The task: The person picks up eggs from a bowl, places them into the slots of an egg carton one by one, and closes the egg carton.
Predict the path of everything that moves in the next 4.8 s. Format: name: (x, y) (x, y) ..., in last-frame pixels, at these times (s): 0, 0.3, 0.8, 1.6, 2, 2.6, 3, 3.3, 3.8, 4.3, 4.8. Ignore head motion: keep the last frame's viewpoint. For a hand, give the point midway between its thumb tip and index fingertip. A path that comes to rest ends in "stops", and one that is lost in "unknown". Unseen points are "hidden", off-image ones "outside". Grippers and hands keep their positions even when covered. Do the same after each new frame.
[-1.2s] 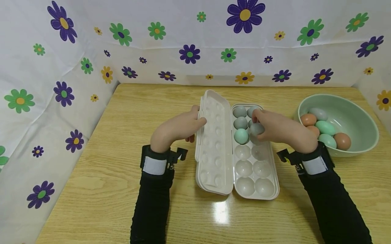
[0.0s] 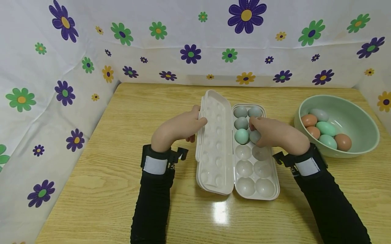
right hand: (244, 136) (244, 136) (246, 135) (246, 135) (246, 135) (246, 133) (250, 129) (252, 127) (258, 122) (264, 119) (273, 115)

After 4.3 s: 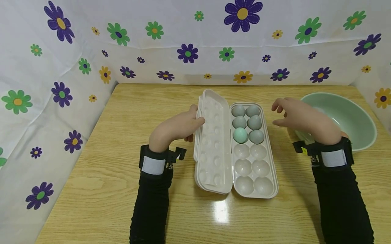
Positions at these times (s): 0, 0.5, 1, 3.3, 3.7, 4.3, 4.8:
right hand: (261, 118) (271, 114) (283, 111) (311, 125) (311, 125) (312, 124) (314, 121)

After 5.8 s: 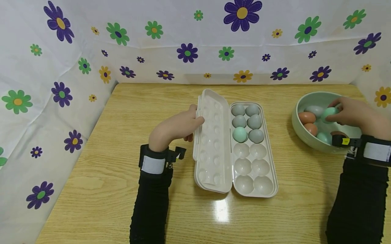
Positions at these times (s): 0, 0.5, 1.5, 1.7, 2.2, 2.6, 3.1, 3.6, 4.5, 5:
mint green egg: (330, 114) (321, 112) (310, 109) (306, 109) (297, 110) (283, 114) (269, 120) (260, 125) (242, 140) (239, 147)
right hand: (315, 114) (305, 112) (292, 109) (289, 109) (281, 110) (267, 114) (254, 121) (247, 126) (231, 140) (228, 147)

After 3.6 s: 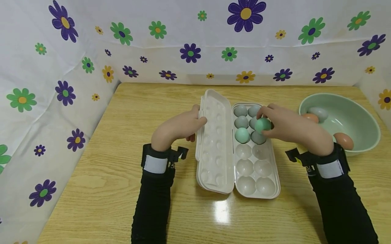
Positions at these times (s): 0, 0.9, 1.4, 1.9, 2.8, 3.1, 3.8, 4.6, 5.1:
mint green egg: (263, 125) (245, 141) (242, 147) (244, 149) stops
right hand: (250, 126) (234, 141) (230, 148) (233, 148) (234, 147) (233, 146) (241, 137) (265, 120) (280, 115)

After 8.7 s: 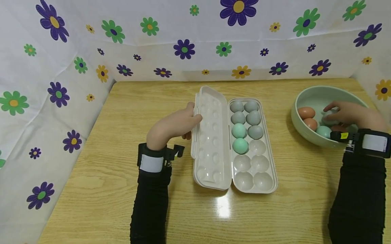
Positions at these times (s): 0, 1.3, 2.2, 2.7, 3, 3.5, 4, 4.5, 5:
gray egg: (329, 118) (334, 109) (321, 103) (299, 106) (287, 116) (269, 123) (260, 131) (256, 142) (255, 146)
right hand: (309, 116) (315, 110) (300, 103) (278, 108) (268, 117) (253, 126) (246, 133) (243, 142) (243, 145)

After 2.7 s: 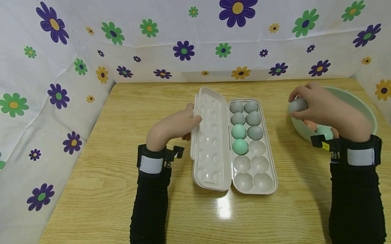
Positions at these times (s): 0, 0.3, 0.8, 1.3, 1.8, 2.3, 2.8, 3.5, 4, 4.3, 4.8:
gray egg: (298, 106) (287, 116) (268, 123) (260, 131) (256, 143) (255, 146) stops
right hand: (278, 108) (268, 118) (253, 126) (245, 134) (243, 143) (243, 146) (243, 146) (243, 146) (253, 127) (272, 110) (294, 96)

